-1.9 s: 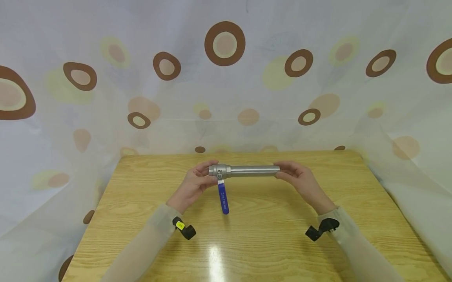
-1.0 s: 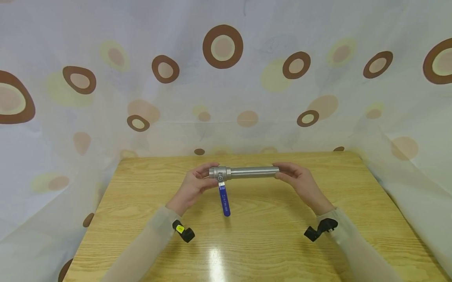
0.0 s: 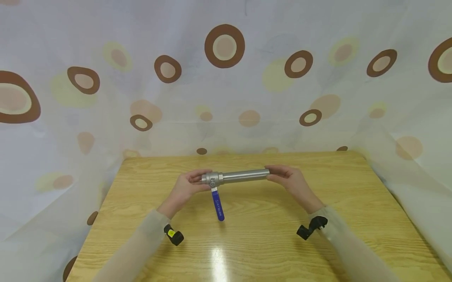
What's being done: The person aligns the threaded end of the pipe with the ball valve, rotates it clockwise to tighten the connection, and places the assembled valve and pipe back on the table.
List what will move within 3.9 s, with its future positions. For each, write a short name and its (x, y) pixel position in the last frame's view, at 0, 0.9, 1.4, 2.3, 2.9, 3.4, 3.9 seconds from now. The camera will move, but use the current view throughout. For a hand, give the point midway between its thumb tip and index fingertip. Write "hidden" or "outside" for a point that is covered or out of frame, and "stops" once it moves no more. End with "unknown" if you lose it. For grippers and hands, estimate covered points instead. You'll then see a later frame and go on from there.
steel ball valve with blue handle: (213, 182) (201, 185) (193, 183) (185, 185) stops
threaded steel pipe: (246, 175) (233, 179) (225, 181) (215, 187) (212, 190) stops
left hand: (217, 178) (205, 180) (198, 179) (190, 181) stops
right hand: (270, 170) (257, 174) (249, 179) (239, 188) (234, 191) stops

